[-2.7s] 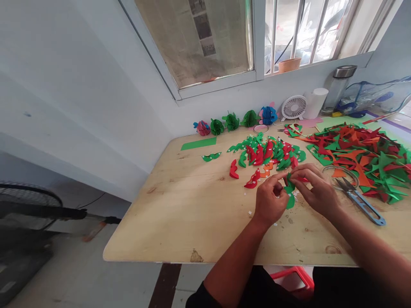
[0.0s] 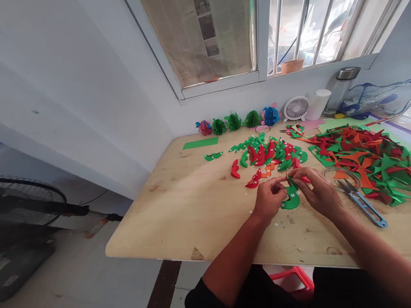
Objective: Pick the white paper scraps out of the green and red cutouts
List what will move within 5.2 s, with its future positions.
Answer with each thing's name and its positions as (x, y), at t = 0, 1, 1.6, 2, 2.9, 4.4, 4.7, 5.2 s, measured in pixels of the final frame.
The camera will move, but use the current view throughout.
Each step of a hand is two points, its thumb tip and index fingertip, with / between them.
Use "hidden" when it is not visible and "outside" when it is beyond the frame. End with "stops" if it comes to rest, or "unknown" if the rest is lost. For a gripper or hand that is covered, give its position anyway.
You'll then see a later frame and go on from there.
green curved paper cutout: (292, 193) (291, 193) (291, 194) (292, 194) (294, 194) (290, 189) (289, 189) (283, 182)
left hand: (290, 192)/(289, 178) (288, 193)/(289, 177) (288, 193)/(290, 178) (289, 193)/(291, 179) (292, 193)/(293, 179) (289, 187)/(285, 179) (287, 186)/(282, 177) (280, 185)/(276, 174)
right hand: (295, 181)/(294, 183) (293, 180)/(294, 181) (295, 179)/(294, 180) (294, 179)/(294, 180) (301, 171)/(293, 173) (291, 179)/(288, 184) (292, 179)/(288, 184) (281, 189)/(287, 193)

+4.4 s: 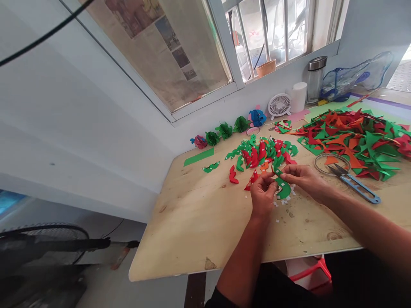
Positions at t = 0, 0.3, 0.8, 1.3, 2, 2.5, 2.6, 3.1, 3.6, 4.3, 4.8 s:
green curved paper cutout: (281, 184) (281, 184) (275, 178) (275, 178) (277, 176) (276, 176) (275, 177) (275, 179) (288, 190) (290, 190) (276, 180)
left hand: (279, 183)/(276, 175) (278, 182)/(273, 173) (272, 181)/(268, 172) (272, 181)/(268, 178) (277, 183)/(275, 178) (279, 183)/(276, 179) (278, 182)/(275, 180) (277, 180)/(271, 180) (292, 186)/(283, 186) (292, 186)/(284, 185) (277, 179)/(271, 178)
right hand: (279, 175)/(280, 179) (279, 174)/(279, 179) (274, 186)/(281, 188) (276, 185)/(280, 188) (280, 184)/(280, 187) (280, 185)/(280, 188) (280, 186)/(280, 188) (278, 187)/(280, 189) (277, 178)/(283, 182) (281, 172)/(281, 181) (275, 182)/(282, 187)

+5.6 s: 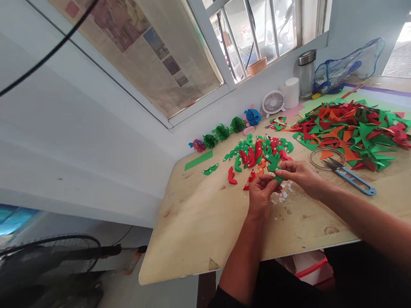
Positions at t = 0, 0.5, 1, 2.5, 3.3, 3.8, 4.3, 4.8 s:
green curved paper cutout: (275, 169) (277, 166) (276, 167) (273, 188) (285, 165) (288, 162) (287, 165) (286, 165)
left hand: (277, 179)/(273, 180) (276, 179)/(277, 180) (271, 176)/(275, 181) (260, 173)/(261, 174) (266, 170)/(266, 165) (265, 172)/(267, 170) (263, 173)/(260, 174) (261, 173)/(260, 174)
right hand: (274, 171)/(279, 176) (276, 168)/(280, 172) (275, 168)/(279, 173) (268, 191)/(275, 193) (281, 157)/(281, 163) (283, 155)/(282, 157) (281, 158)/(279, 160) (280, 158)/(279, 163)

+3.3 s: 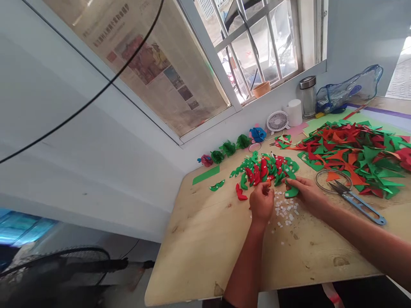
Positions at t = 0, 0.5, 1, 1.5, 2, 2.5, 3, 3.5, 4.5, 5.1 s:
green curved paper cutout: (290, 187) (293, 185) (291, 187) (290, 189) (289, 188) (289, 189) (289, 194) (288, 196) (289, 194) (291, 191)
left hand: (271, 190)/(271, 186) (270, 192)/(272, 189) (268, 194)/(266, 194) (267, 194)/(265, 194) (272, 197)/(272, 198) (278, 202)/(280, 201) (271, 189)/(268, 188) (270, 193)/(267, 185) (269, 187)/(274, 194) (269, 191)/(269, 194)
right hand: (285, 180)/(286, 185) (287, 178)/(287, 179) (285, 180)/(283, 182) (284, 182)/(283, 185) (283, 182)/(282, 182) (280, 188)/(284, 193) (279, 191)/(282, 196) (278, 193)/(278, 197) (279, 190)/(278, 193) (281, 184)/(280, 186)

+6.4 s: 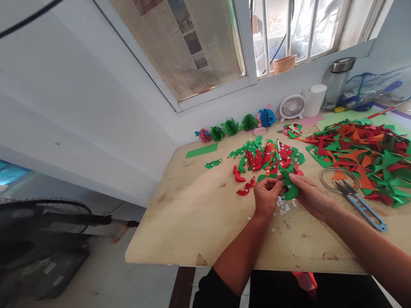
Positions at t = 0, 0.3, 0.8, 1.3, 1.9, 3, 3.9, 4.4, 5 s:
green curved paper cutout: (289, 185) (287, 183) (291, 183) (291, 185) (292, 184) (292, 185) (287, 197) (287, 197) (294, 182)
left hand: (285, 180)/(282, 185) (285, 180)/(281, 185) (283, 182)/(281, 177) (286, 186)/(287, 178) (286, 186)/(286, 179) (283, 184)/(283, 177) (280, 188)/(278, 174) (280, 187)/(277, 179) (274, 177)/(272, 177)
right hand: (288, 175)/(281, 179) (283, 182)/(277, 180) (288, 179)/(282, 177) (288, 180)/(282, 175) (288, 179)/(285, 174) (288, 180)/(281, 177) (282, 191)/(277, 193) (282, 190)/(277, 194) (291, 174)/(283, 172)

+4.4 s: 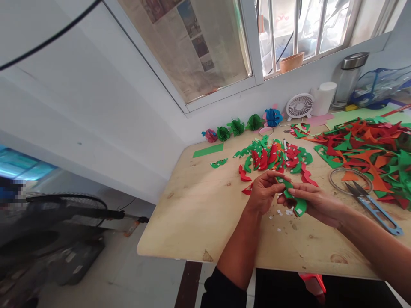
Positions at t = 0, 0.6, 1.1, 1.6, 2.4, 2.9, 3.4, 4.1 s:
green curved paper cutout: (293, 197) (301, 181) (303, 179) (307, 175) (308, 174) (308, 174) (307, 175) (305, 177)
left hand: (286, 186)/(283, 179) (280, 177)/(277, 177) (302, 188)/(296, 185) (301, 191)/(300, 186) (305, 195)/(309, 186) (305, 194)/(308, 185) (304, 195)/(307, 185) (294, 185)/(298, 182)
right hand: (288, 190)/(283, 194) (298, 173)/(289, 171) (300, 172)/(291, 168) (305, 172)/(298, 166) (306, 171)/(299, 167) (306, 171)/(296, 168) (305, 171)/(297, 169) (303, 173)/(293, 169)

